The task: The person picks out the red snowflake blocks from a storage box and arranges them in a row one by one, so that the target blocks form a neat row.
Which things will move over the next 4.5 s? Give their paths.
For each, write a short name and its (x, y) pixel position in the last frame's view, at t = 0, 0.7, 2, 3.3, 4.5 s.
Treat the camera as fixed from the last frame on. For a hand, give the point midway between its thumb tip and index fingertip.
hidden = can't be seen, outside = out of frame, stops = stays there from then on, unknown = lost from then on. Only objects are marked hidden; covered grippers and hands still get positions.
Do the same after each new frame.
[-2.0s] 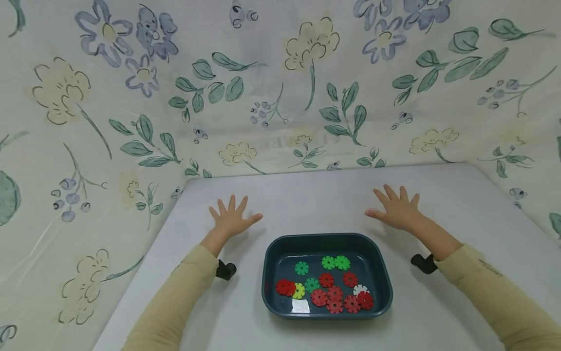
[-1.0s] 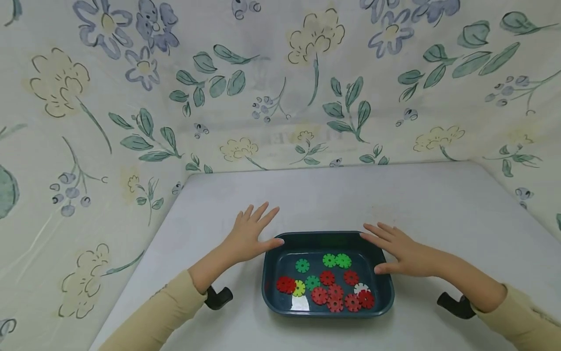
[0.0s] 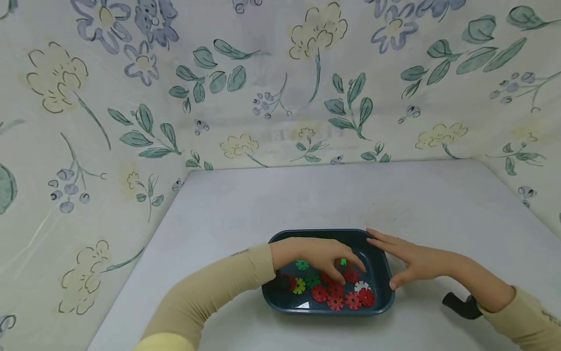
red snowflake block: (366, 297) (366, 297) (358, 270) (256, 181) (241, 200)
left hand: (350, 277) (363, 294) (352, 269) (252, 184) (236, 203)

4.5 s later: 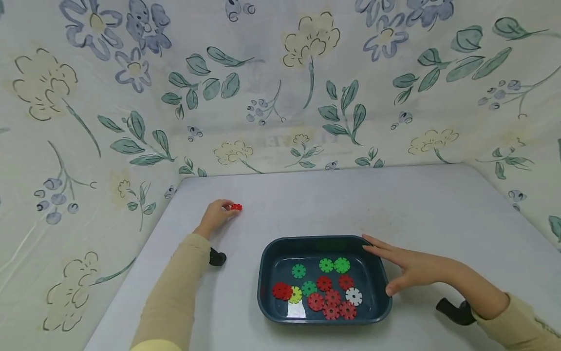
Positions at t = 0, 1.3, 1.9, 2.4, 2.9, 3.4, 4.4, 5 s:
red snowflake block: (348, 310) (348, 310) (348, 310) (348, 310) (348, 310) (348, 310) (337, 302) (341, 282)
left hand: (230, 209) (249, 176) (319, 218) (345, 281) (347, 305) (343, 308) (330, 299) (337, 283)

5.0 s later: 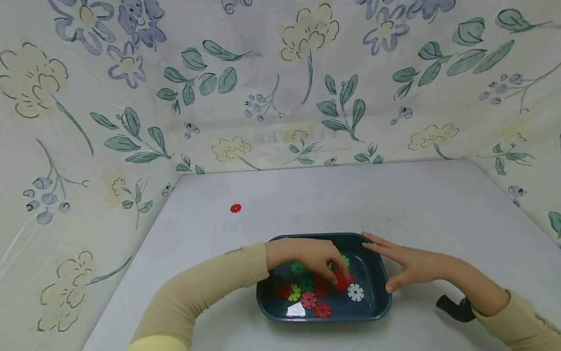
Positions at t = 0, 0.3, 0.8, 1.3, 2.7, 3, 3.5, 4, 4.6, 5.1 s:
red snowflake block: (341, 281) (321, 236) (270, 191) (255, 199) (250, 205) stops
left hand: (336, 281) (319, 236) (267, 190) (251, 197) (245, 206) (244, 206) (240, 184) (270, 168) (343, 233) (347, 263)

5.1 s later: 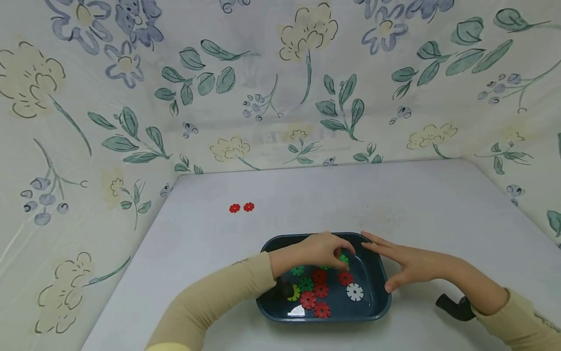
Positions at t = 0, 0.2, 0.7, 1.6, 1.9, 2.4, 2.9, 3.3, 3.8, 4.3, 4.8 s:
red snowflake block: (345, 278) (345, 278) (347, 278) (346, 276) (349, 270) (344, 235) (305, 196) (279, 195) (269, 202) (265, 208) (263, 206)
left hand: (346, 263) (345, 266) (343, 275) (340, 277) (345, 274) (342, 236) (300, 195) (274, 192) (265, 202) (260, 209) (258, 207)

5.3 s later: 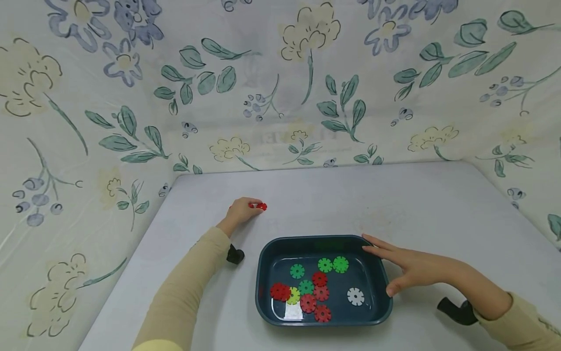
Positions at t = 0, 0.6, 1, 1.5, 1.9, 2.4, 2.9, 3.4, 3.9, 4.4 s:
red snowflake block: (323, 314) (323, 314) (323, 314) (323, 314) (323, 314) (323, 314) (323, 314) (318, 311) (317, 310) (325, 295)
left hand: (255, 206) (256, 182) (268, 183) (307, 224) (322, 266) (321, 293) (320, 314) (317, 308) (316, 305) (322, 296)

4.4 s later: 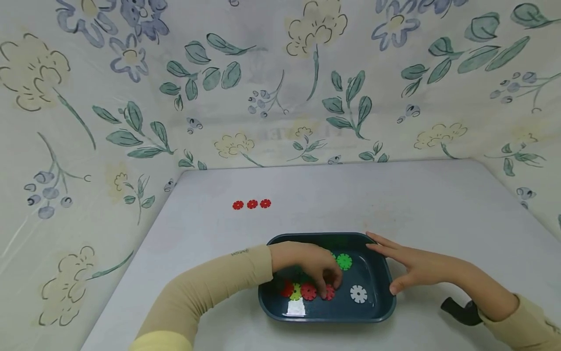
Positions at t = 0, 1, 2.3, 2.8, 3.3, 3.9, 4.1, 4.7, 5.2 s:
red snowflake block: (328, 292) (337, 264) (280, 200) stops
left hand: (325, 293) (337, 268) (276, 198) (276, 207) (274, 204) (273, 201) (270, 191) (268, 175) (299, 201)

